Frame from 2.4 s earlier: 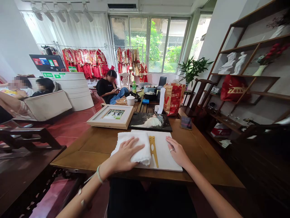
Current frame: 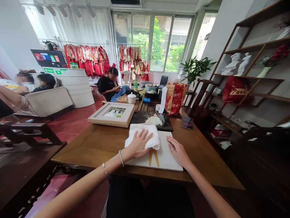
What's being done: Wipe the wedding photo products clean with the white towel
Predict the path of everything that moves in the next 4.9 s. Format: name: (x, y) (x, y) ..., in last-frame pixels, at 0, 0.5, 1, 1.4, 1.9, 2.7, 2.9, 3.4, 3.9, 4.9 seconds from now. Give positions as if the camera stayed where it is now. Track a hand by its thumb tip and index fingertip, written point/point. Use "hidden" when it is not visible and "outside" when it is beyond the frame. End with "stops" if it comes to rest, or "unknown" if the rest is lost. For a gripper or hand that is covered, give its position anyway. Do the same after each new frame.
white towel: (143, 137) (146, 147) (148, 136) (150, 157) (153, 136) (155, 149) (152, 137) (152, 160) (152, 135) (150, 136)
left hand: (150, 148)/(153, 135) (152, 159)/(157, 142) (155, 146)/(159, 135) (158, 180)/(164, 154) (162, 149)/(162, 135) (166, 166)/(165, 145) (162, 149)/(162, 135) (164, 184)/(166, 157) (161, 145)/(162, 134) (158, 146)/(161, 137)

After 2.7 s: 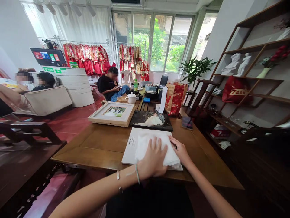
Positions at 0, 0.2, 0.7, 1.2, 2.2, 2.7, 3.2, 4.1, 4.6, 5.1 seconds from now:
white towel: (156, 151) (154, 138) (154, 162) (153, 136) (152, 137) (151, 158) (148, 135) (138, 144) stops
left hand: (168, 168)/(167, 146) (163, 151)/(163, 136) (166, 187)/(168, 159) (163, 147)/(163, 135) (159, 147)/(162, 138) (161, 181)/(166, 157) (157, 143)/(159, 134) (144, 157)/(150, 142) (141, 155)/(149, 143) (141, 156)/(148, 140)

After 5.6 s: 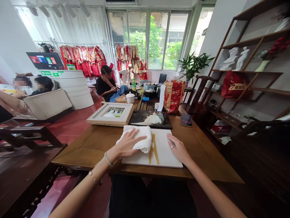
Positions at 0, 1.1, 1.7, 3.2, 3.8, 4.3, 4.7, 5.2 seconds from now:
white towel: (135, 140) (135, 141) (140, 137) (154, 151) (153, 139) (155, 156) (154, 133) (154, 161)
left hand: (139, 149)/(147, 138) (140, 150)/(147, 139) (148, 145)/(150, 133) (164, 168)/(166, 150) (164, 150)/(163, 136) (169, 176)/(167, 151) (163, 143)/(163, 132) (168, 185)/(169, 155)

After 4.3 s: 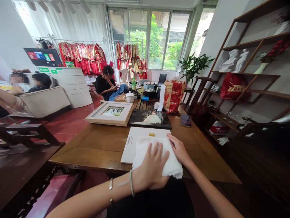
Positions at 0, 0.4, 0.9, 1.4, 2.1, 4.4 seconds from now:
white towel: (156, 157) (154, 134) (155, 163) (135, 150) (98, 140) (98, 140)
left hand: (170, 178)/(169, 153) (164, 145)/(164, 133) (170, 188)/(170, 157) (138, 167)/(149, 149) (130, 156)/(129, 145) (131, 119)/(133, 120)

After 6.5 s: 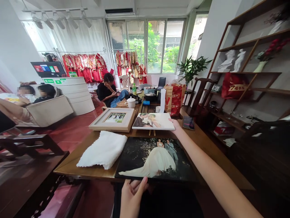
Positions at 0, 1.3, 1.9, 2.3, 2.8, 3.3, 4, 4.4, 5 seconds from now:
white towel: (104, 150) (104, 150) (104, 150) (104, 150) (104, 150) (100, 153) (127, 147) (130, 146) (136, 141)
white wedding photo plaque with yellow stand: (154, 121) (150, 123) (148, 124) (150, 127) stops
dark wedding photo plaque: (154, 159) (152, 154) (150, 154) (150, 166) (152, 164) (150, 159) (154, 156) stops
left hand: (148, 179)/(140, 167) (141, 167)/(143, 176) (133, 166)/(140, 176) (128, 177)/(140, 190) (130, 182)/(138, 203) (88, 178)/(102, 157) (128, 161)/(136, 149) (134, 157)/(142, 142) (147, 145)/(150, 140)
right hand: (167, 119)/(164, 118) (158, 121)/(163, 122) (161, 126)/(163, 123) (174, 199)/(170, 167) (176, 185)/(169, 167) (170, 178)/(167, 161) (179, 151)/(177, 144) (171, 151)/(168, 146) (171, 150)/(169, 142)

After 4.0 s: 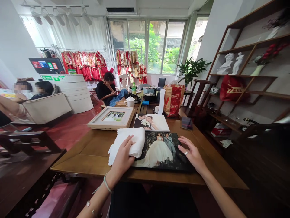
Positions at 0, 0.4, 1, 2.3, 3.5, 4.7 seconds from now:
white towel: (127, 144) (130, 143) (136, 139) (138, 135) (138, 154) (155, 141)
left hand: (130, 155)/(138, 144) (136, 152)/(143, 137) (149, 141)/(151, 136) (144, 142)/(150, 134) (148, 173)/(154, 152) (166, 151)/(162, 137)
right hand: (179, 146)/(178, 140) (171, 147)/(169, 142) (172, 145)/(170, 138) (168, 147)/(165, 139) (170, 147)/(167, 140) (169, 146)/(165, 139)

